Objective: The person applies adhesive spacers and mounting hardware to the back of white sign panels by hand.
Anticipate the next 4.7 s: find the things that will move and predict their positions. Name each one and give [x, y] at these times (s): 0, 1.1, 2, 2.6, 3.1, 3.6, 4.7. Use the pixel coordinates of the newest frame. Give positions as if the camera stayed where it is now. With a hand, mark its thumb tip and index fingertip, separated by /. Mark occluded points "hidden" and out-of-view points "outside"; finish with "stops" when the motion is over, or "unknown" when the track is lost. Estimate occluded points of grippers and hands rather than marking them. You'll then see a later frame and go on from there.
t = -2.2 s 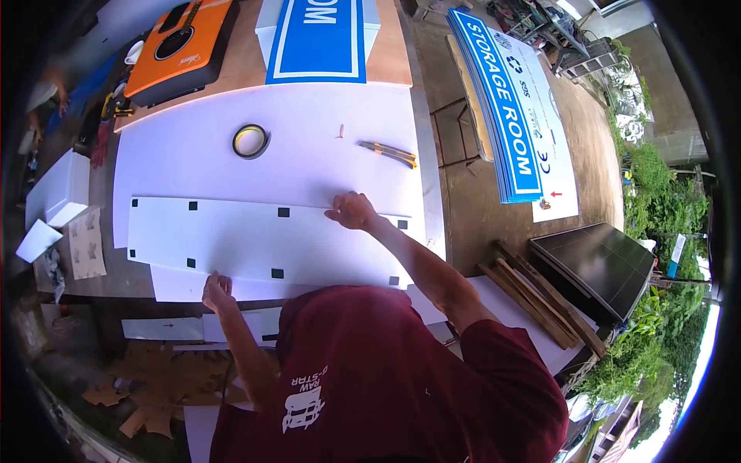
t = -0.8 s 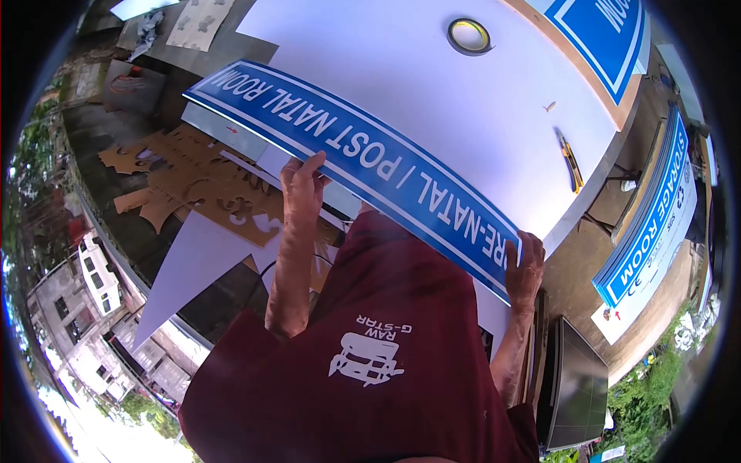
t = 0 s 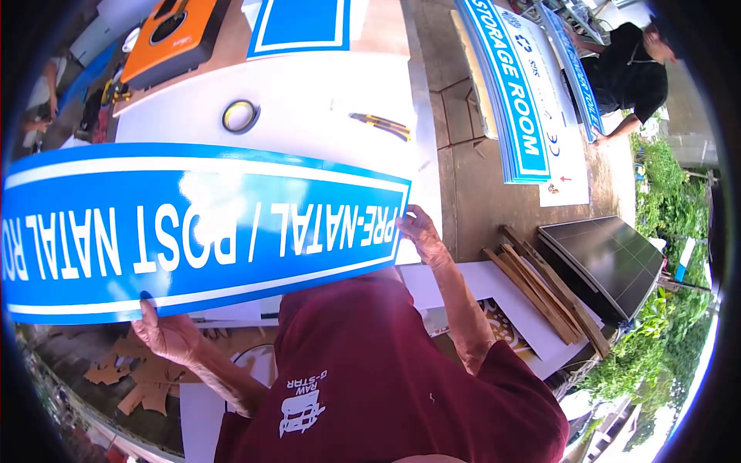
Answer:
blue PRE-NATAL / POST NATAL ROOM sign: [208, 231] [501, 170] [525, 229] [533, 149] [512, 81] [499, 74] [503, 73]
left hand: [142, 309]/[128, 290] [462, 234]/[456, 214] [530, 286]/[520, 280] [536, 161]/[535, 153] [530, 141]/[516, 130] [516, 159]/[504, 141] [527, 163]/[514, 139]
right hand: [398, 220]/[398, 210] [525, 216]/[531, 192] [603, 225]/[605, 221] [592, 183]/[586, 186] [542, 91]/[538, 95] [529, 84]/[531, 87] [521, 92]/[532, 87]

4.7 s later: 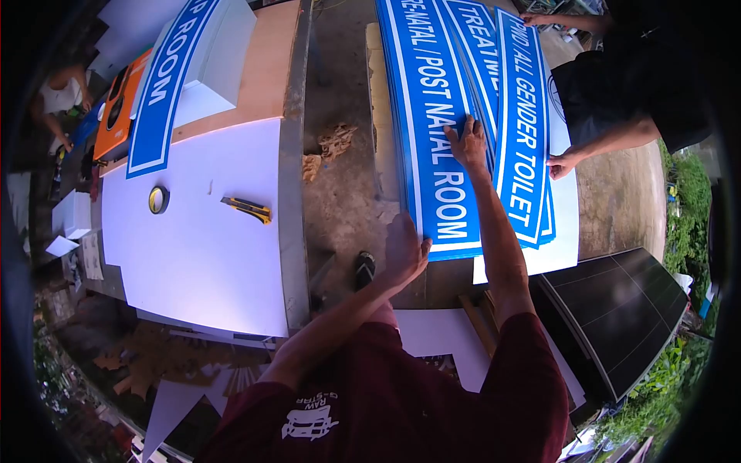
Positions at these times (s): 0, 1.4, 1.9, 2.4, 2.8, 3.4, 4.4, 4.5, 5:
blue NTP ROOM sign: [169, 60] [170, 72] [177, 73] [188, 165] [137, 221] [152, 241] [184, 260] [189, 264] [216, 266]
left hand: [430, 241]/[406, 210] [138, 194]/[143, 188] [134, 188]/[154, 177] [128, 153]/[161, 146] [112, 213]/[117, 201] [118, 264]/[134, 251] [134, 274]/[148, 267] [134, 279]/[149, 271] [154, 286]/[166, 295]
right hand: [448, 127]/[472, 114] [165, 130]/[183, 122] [169, 132]/[177, 107] [217, 321]/[206, 289] [211, 360]/[182, 335] [194, 316]/[189, 300] [221, 312]/[204, 299] [234, 315]/[216, 302] [247, 316]/[235, 302]

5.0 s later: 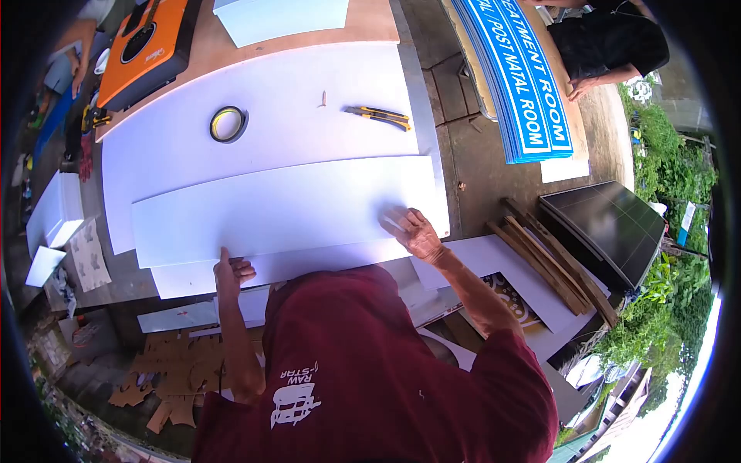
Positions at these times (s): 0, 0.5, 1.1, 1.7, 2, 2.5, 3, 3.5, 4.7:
blue NTP ROOM sign: [295, 208] [279, 219] stops
roll of black mounting tape: [228, 124] [228, 124] [203, 179] [161, 244] [137, 253] [118, 219] stops
left hand: [223, 248]/[241, 256] [236, 155]/[223, 137] [208, 199]/[205, 190] [170, 243]/[171, 226] [145, 245]/[148, 244] [123, 213]/[119, 211] stops
right hand: [396, 235]/[384, 222] [387, 223]/[383, 212] [230, 176]/[248, 158] [188, 225]/[190, 223] [157, 232]/[161, 232] [135, 210]/[139, 210] [139, 208]/[144, 208] [140, 208]/[145, 207] [175, 173]/[179, 166]

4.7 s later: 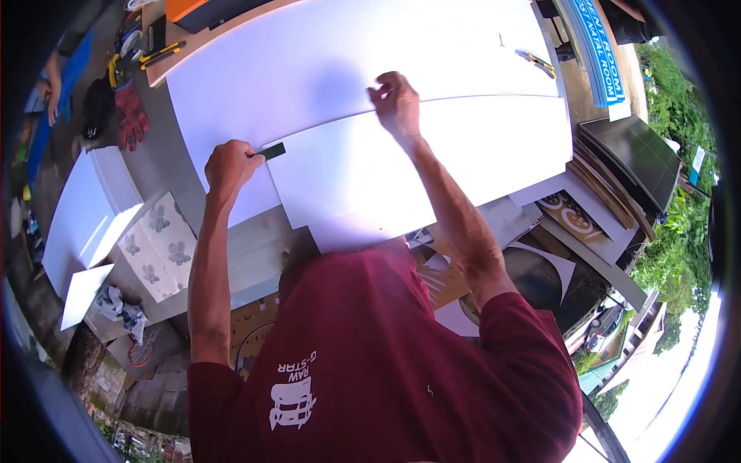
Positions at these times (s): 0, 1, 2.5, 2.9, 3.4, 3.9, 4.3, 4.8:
roll of black mounting tape: [240, 162] [241, 166] [242, 163] [234, 177] [227, 217] [251, 230] [268, 228] [270, 228]
yellow and black utility knife: [537, 63] [399, 101] [277, 165] [298, 163] [274, 139] [300, 206] [315, 206] [312, 207]
left hand: [260, 159]/[251, 159] [260, 159]/[251, 160] [259, 154]/[249, 154] [251, 162]/[243, 160] [243, 213]/[242, 209] [269, 224]/[262, 218] [283, 227]/[278, 223] [287, 226]/[282, 223]
right hand: [370, 91]/[379, 82] [403, 111]/[401, 107] [285, 180]/[290, 174] [304, 175]/[310, 168] [261, 157]/[282, 153] [285, 218]/[294, 216] [306, 215]/[316, 209] [307, 216]/[316, 207]

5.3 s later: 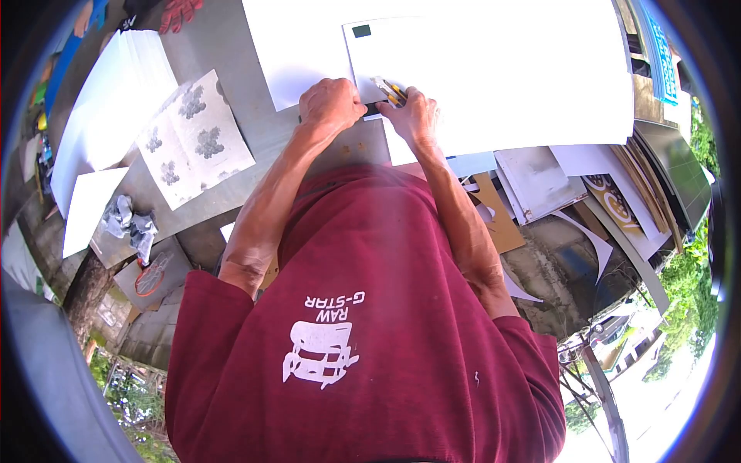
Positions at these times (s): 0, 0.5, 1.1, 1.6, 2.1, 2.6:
yellow and black utility knife: [394, 94] [405, 103] [386, 120] [404, 150] [386, 130] [383, 129]
right hand: [380, 104]/[404, 101] [383, 119]/[410, 109] [384, 128]/[396, 128] [399, 153]/[410, 155] [383, 139]/[395, 139] [382, 138]/[394, 138]

